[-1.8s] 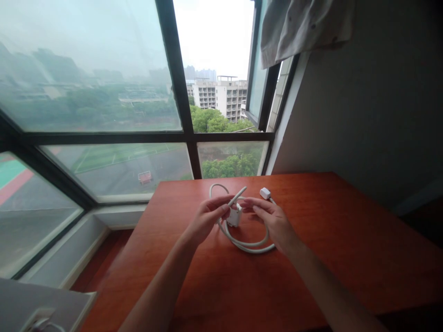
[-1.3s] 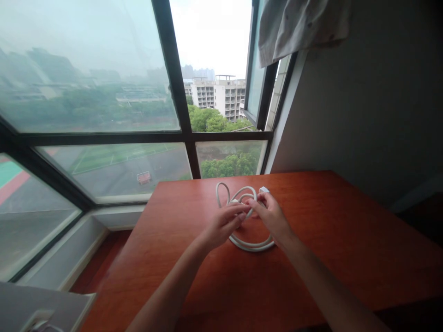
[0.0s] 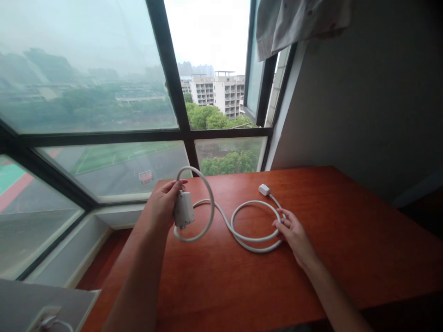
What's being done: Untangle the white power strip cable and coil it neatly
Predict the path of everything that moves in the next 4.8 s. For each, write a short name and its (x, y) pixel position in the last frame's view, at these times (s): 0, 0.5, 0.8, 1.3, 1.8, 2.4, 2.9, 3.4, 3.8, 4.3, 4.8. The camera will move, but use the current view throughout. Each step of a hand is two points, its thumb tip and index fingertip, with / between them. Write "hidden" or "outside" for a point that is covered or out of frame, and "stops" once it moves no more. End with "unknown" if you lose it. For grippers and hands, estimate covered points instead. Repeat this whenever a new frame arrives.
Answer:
white power strip with cable: (227, 214) (229, 223) (229, 223) (229, 223) (223, 216) (223, 211) (223, 211) (223, 210) (236, 204) (252, 203) (248, 192)
left hand: (183, 181)/(185, 183) (197, 198)/(195, 204) (192, 203)/(190, 206) (206, 208)/(208, 202) (233, 230)/(233, 211) (240, 224)/(240, 224) (253, 242)/(254, 242) (248, 237)/(249, 238) (242, 216)/(242, 217) (245, 221)/(249, 221) (239, 211)/(240, 208)
right hand: (274, 221)/(278, 212) (280, 221)/(272, 214) (281, 222)/(271, 213) (282, 208)/(278, 208) (256, 191)/(252, 190) (270, 196)/(266, 193) (264, 199)/(261, 199) (270, 204)/(270, 202) (293, 185)/(292, 181) (333, 169)/(330, 160) (320, 170)/(315, 152)

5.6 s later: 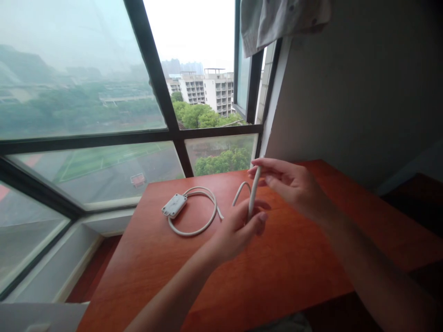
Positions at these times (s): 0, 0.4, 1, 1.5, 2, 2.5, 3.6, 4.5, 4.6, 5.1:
white power strip with cable: (221, 203) (217, 205) (218, 203) (218, 206) (222, 203) (222, 203) (216, 205) (210, 200) (210, 200) (213, 204)
left hand: (264, 212)/(269, 210) (220, 188)/(225, 201) (216, 194)/(221, 199) (222, 196)/(228, 197) (231, 208)/(233, 210) (236, 210)/(236, 198) (243, 214)/(239, 205) (217, 197)/(215, 191) (218, 199)/(218, 191) (221, 202)/(221, 192)
right hand: (265, 177)/(253, 163) (260, 193)/(259, 196) (254, 191)/(257, 197) (252, 198)/(253, 204) (261, 194)/(259, 197) (263, 198)/(260, 199) (243, 209)/(241, 217) (244, 187)/(241, 188) (247, 188)/(244, 188) (246, 191)/(236, 191)

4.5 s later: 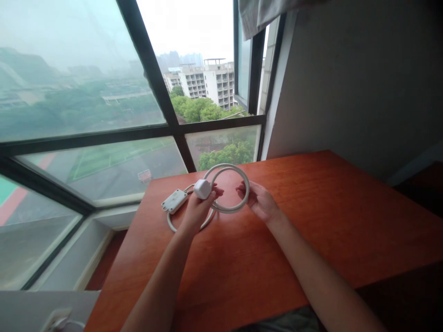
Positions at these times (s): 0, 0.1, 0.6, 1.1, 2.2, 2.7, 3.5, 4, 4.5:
white power strip with cable: (211, 196) (212, 195) (214, 199) (217, 202) (187, 179) (217, 208) (224, 217) (224, 217) (220, 217)
left hand: (218, 192)/(216, 186) (220, 194)/(219, 186) (223, 197)/(223, 186) (226, 206)/(230, 204) (159, 160)/(151, 170) (187, 171)/(180, 179) (196, 182)/(188, 190) (192, 183)/(186, 191) (186, 182)/(178, 191)
right hand: (247, 181)/(243, 182) (249, 182)/(246, 182) (248, 185)/(238, 186) (257, 182)/(250, 183) (212, 189)/(219, 193) (230, 197)/(239, 204) (240, 204)/(243, 208) (245, 207)/(251, 214) (257, 225)/(260, 229)

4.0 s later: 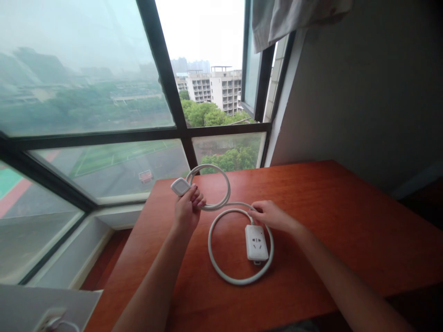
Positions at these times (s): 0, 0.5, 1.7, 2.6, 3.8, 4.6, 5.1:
white power strip with cable: (228, 221) (225, 220) (231, 222) (232, 223) (228, 222) (219, 211) (255, 227)
left hand: (200, 185)/(192, 192) (194, 183)/(186, 193) (204, 188)/(196, 195) (206, 188)/(199, 197) (209, 183)/(202, 191) (186, 165)/(178, 177) (199, 182)/(193, 186)
right hand: (249, 212)/(255, 220) (262, 231)/(264, 235) (274, 238)/(269, 224) (276, 242)/(251, 229) (236, 247)/(230, 242) (261, 255)/(250, 252) (281, 186)/(269, 193)

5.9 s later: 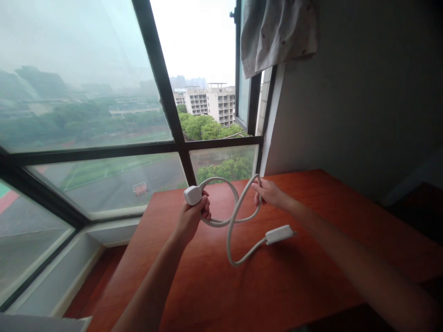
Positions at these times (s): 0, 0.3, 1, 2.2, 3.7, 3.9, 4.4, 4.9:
white power strip with cable: (237, 216) (232, 214) (231, 221) (229, 215) (235, 227) (233, 226) (236, 236) (236, 236)
left hand: (210, 198)/(208, 196) (213, 201)/(211, 200) (215, 202)/(213, 204) (195, 189)/(197, 185) (219, 203)/(226, 205) (216, 202)/(225, 205) (227, 214)/(234, 216) (221, 207)/(231, 213)
right hand: (251, 185)/(249, 188) (246, 183)/(241, 181) (242, 192)/(237, 186) (280, 201)/(273, 198) (238, 193)/(236, 193) (242, 190)/(242, 191) (235, 201)/(236, 201) (238, 206)/(234, 209)

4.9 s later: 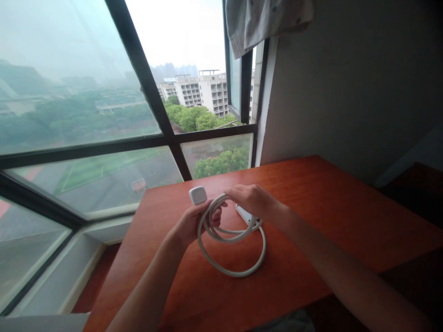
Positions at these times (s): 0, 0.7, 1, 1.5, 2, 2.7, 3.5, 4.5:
white power strip with cable: (230, 229) (227, 215) (228, 218) (228, 219) (228, 219) (228, 215) (235, 226) (236, 209)
left hand: (213, 200)/(224, 206) (200, 189)/(209, 195) (206, 193)/(213, 197) (207, 194)/(212, 196) (207, 194)/(211, 196) (211, 197)/(210, 207) (222, 204)/(214, 215) (212, 202)/(207, 212)
right hand: (231, 198)/(227, 202) (238, 199)/(239, 187) (240, 203)/(238, 185) (238, 205)/(232, 192) (237, 196)/(235, 194) (236, 200)/(236, 199) (235, 198)/(217, 190) (271, 193)/(273, 184)

